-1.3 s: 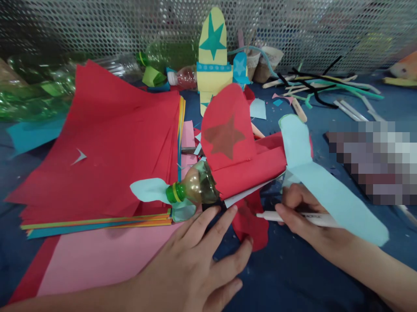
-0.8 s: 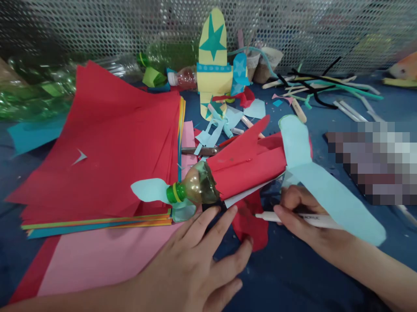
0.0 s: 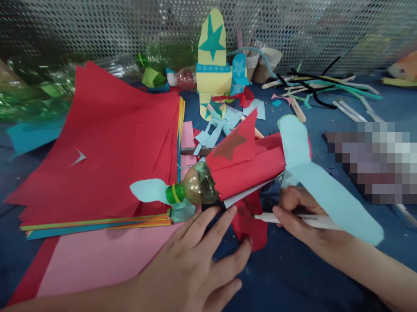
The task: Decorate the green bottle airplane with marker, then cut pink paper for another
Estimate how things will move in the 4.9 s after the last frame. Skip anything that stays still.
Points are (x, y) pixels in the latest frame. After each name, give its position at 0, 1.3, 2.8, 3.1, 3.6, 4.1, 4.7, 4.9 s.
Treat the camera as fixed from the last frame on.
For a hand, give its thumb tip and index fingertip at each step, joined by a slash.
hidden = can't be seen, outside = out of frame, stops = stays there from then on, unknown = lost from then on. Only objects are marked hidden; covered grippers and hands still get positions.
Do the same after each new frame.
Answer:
green bottle airplane with red and light blue paper: (240, 173) (239, 174) (239, 173) (240, 173) (232, 171) (234, 169) (235, 165) (227, 156)
white marker with green end: (302, 220) (305, 221) (307, 219) (336, 231) (389, 302) (356, 277) (318, 237) (321, 241)
left hand: (239, 275)/(253, 245) (239, 275)/(253, 245) (237, 273)/(251, 247) (241, 275)/(254, 246) (238, 280)/(247, 241) (212, 213)/(207, 182) (217, 186)/(219, 155) (204, 175)/(210, 140)
right hand: (277, 205)/(297, 223) (284, 205)/(304, 224) (280, 202)/(302, 220) (296, 210)/(314, 225) unknown

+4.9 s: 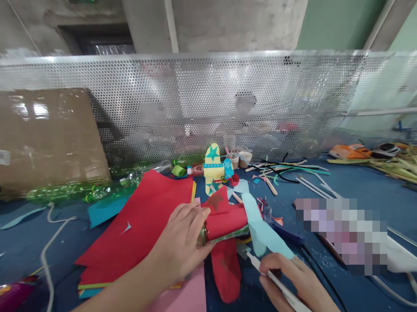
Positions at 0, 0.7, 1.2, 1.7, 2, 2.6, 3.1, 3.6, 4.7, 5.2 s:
green bottle airplane with red and light blue paper: (222, 223) (199, 221) (199, 219) (198, 216) (198, 220) stops
white marker with green end: (279, 283) (267, 283) (260, 238) (257, 233) (259, 234) (254, 237) (260, 235) (258, 243) (256, 234) (263, 241)
left hand: (210, 235)/(212, 214) (196, 237)/(192, 227) (229, 246)/(228, 213) (229, 228)/(229, 209) (230, 236)/(230, 213) stops
right hand: (268, 271)/(265, 278) (256, 275)/(242, 264) (247, 232)/(239, 228) (242, 224)/(246, 228) (245, 226)/(251, 233) (240, 230)/(243, 235) (247, 226)/(251, 236) (244, 231)/(249, 241) (243, 224)/(246, 231) (249, 230)/(253, 240)

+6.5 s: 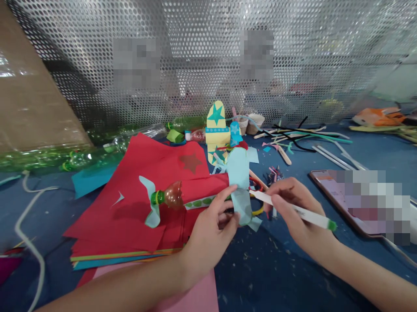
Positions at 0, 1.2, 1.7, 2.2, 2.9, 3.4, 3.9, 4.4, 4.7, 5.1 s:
white marker with green end: (291, 208) (277, 209) stops
right hand: (269, 195)/(268, 202) (258, 200)/(261, 206) stops

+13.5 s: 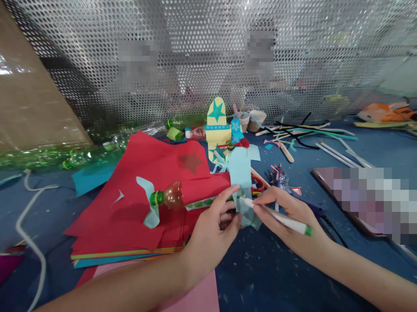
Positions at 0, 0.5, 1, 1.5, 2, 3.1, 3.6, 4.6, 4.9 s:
white marker with green end: (275, 214) (277, 215) (278, 216) (297, 214) (287, 211) (288, 211) (287, 211) (283, 220) (282, 218)
right hand: (257, 205)/(258, 210) (259, 204)/(261, 212) (259, 204)/(264, 214) (273, 196)/(277, 208) (266, 198)/(272, 210) (267, 197)/(273, 209) (267, 198)/(274, 210) (262, 206)/(268, 217) (262, 204)/(266, 213)

